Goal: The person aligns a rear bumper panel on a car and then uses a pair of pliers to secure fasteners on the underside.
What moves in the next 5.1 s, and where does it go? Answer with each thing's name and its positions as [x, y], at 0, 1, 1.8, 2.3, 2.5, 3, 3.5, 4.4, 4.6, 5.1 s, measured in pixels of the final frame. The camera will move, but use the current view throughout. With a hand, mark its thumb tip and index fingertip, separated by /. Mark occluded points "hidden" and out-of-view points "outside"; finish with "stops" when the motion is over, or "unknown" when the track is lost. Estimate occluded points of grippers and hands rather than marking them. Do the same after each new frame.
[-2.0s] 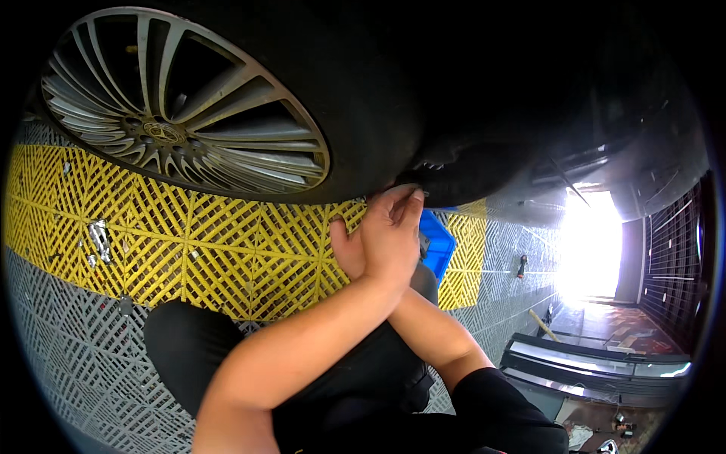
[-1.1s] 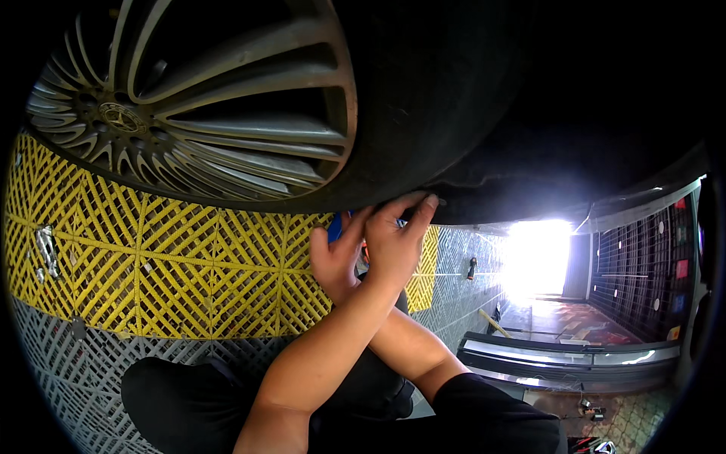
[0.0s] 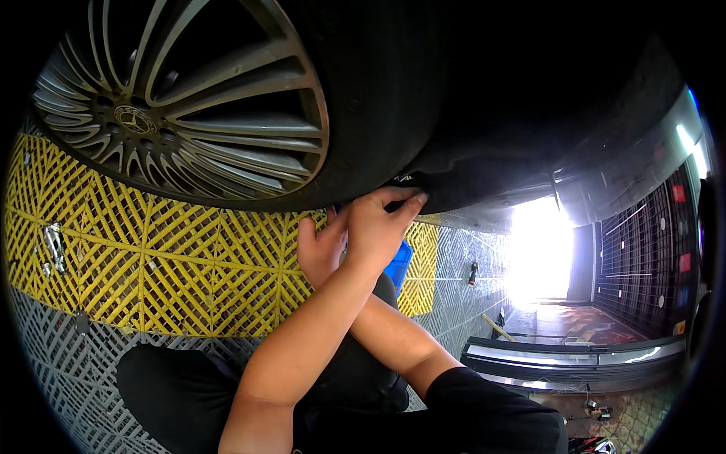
left hand: [420, 198]/[416, 193] [424, 199]/[420, 195] [436, 193]/[432, 195] [407, 214]/[403, 195] [431, 227]/[418, 198] [439, 216]/[417, 188] [408, 197]/[391, 198] [415, 201]/[395, 188] [415, 204]/[399, 201] [385, 192]/[374, 190]
right hand: [309, 222]/[345, 190] [304, 213]/[354, 187] [314, 209]/[369, 192] [304, 214]/[361, 195] [302, 210]/[363, 187] [299, 217]/[357, 185] [286, 219]/[313, 180] [288, 204]/[316, 177] [299, 202]/[327, 181] [296, 212]/[316, 181]

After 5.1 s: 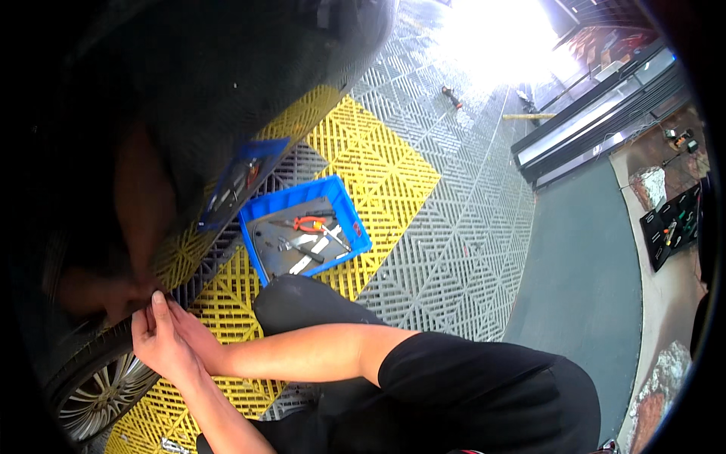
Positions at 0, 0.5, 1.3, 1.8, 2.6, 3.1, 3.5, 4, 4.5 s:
orange-handled needle-nose pliers: [302, 224] [302, 224] [302, 224] [302, 224] [294, 250] [226, 359] [231, 353] hidden hidden
left hand: [154, 294]/[156, 295] [155, 295]/[158, 300] [152, 299]/[140, 290] [150, 304]/[140, 298] [155, 304]/[156, 279] [139, 293]/[163, 260] [160, 294]/[159, 272] [183, 296]/[166, 269] [179, 292]/[160, 266]
right hand: [166, 344]/[156, 310] [168, 340]/[158, 307] [264, 285]/[256, 274] [303, 249]/[310, 243] [309, 263]/[310, 242] [239, 362]/[228, 340] [207, 329]/[202, 310] [207, 322]/[199, 299] [212, 318]/[206, 299]

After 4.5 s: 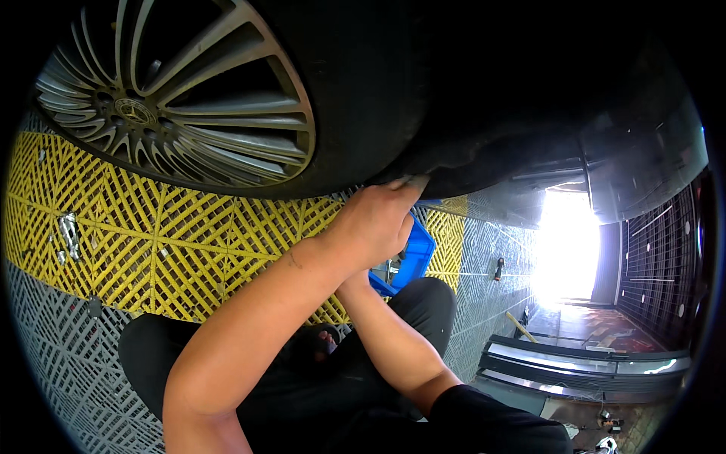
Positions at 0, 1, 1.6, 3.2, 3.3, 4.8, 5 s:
orange-handled needle-nose pliers: hidden [382, 294] [431, 294] [385, 227] [385, 227] [373, 236] [397, 224]
left hand: [409, 207]/[422, 177] [437, 206]/[431, 179] [415, 191]/[423, 175] [417, 195]/[417, 189] [414, 195]/[412, 189] [403, 162]/[413, 182] [402, 167]/[406, 178]
right hand: [327, 230]/[340, 213] [369, 298]/[365, 288] [431, 317]/[436, 269] [391, 244]/[377, 222] [392, 246]/[378, 223] [384, 261]/[362, 233] [396, 257]/[377, 224]

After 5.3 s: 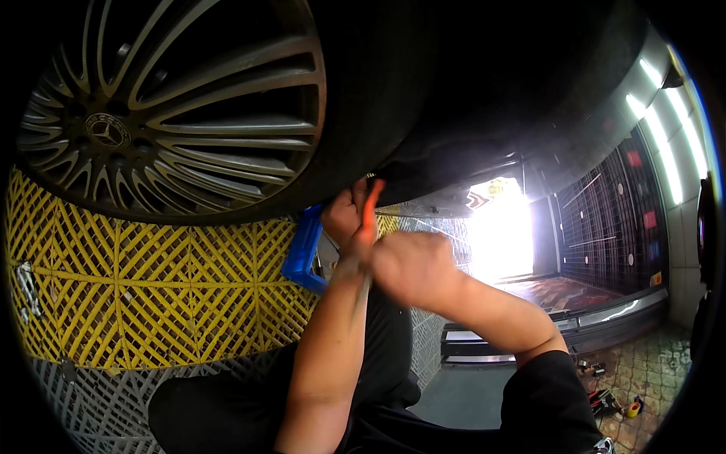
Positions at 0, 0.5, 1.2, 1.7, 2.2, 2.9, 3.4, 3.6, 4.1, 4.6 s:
orange-handled needle-nose pliers: [366, 238] [395, 228] [385, 239] [386, 237] [391, 238] [396, 241] [395, 239] [396, 235] stops
left hand: [359, 176]/[363, 187] [362, 177]/[362, 186] [396, 214]/[378, 191] [394, 207]/[378, 185] [403, 211]/[383, 187] [403, 210]/[385, 187] [398, 204]/[381, 184] [400, 203]/[378, 181] [397, 204]/[380, 185] [402, 202]/[384, 185]
right hand: [376, 256]/[357, 236] [402, 240]/[384, 221] [393, 252]/[376, 227] [383, 253]/[379, 235] [390, 254]/[384, 238] [402, 255]/[389, 243] [398, 259]/[392, 240] [389, 259]/[391, 239] [390, 256]/[386, 238] [391, 255]/[390, 230]

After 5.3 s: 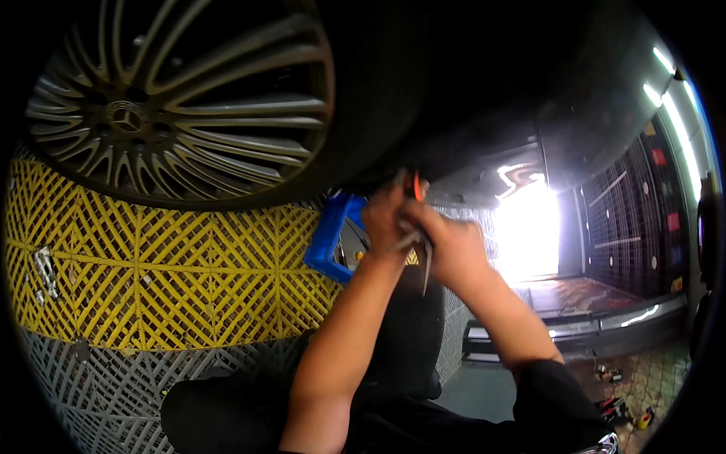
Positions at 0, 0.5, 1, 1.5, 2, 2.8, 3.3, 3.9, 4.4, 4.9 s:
orange-handled needle-nose pliers: [416, 213] [425, 290] [425, 278] [480, 234] [445, 165] [444, 167] [438, 172] [433, 172] [417, 174] [415, 199]
left hand: [423, 201]/[403, 179] [403, 189]/[398, 177] [397, 180]/[394, 177] [389, 177]/[373, 185] [390, 167]/[380, 178] [395, 162]/[383, 171] [391, 162]/[382, 176] stops
right hand: [409, 240]/[409, 212] [418, 303]/[414, 287] [419, 279]/[417, 265] [474, 246]/[465, 228] [436, 176]/[437, 145] [455, 169]/[452, 157] [432, 180]/[423, 162] [435, 181]/[434, 162] [422, 183]/[411, 160] [410, 205]/[399, 180]

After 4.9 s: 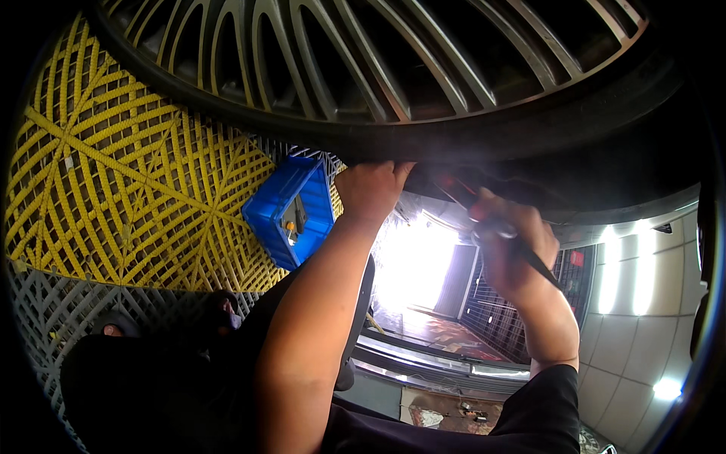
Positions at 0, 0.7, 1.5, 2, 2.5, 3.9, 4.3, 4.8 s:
orange-handled needle-nose pliers: [488, 220] [465, 195] [483, 202] [485, 204] [477, 199] [466, 199] [492, 233] [407, 283]
left hand: [408, 163]/[387, 169] [411, 164]/[391, 172] [411, 164]/[387, 174] [414, 161]/[392, 164] [410, 163]/[385, 176] [412, 161]/[392, 157] [409, 164]/[390, 155] [387, 157]/[378, 159]
right hand: [475, 221]/[484, 198] [471, 206]/[469, 188] [481, 203]/[480, 190] [468, 203]/[476, 187] [470, 195]/[466, 176] [462, 211]/[467, 189] [472, 229]/[482, 212] [394, 284]/[403, 281]

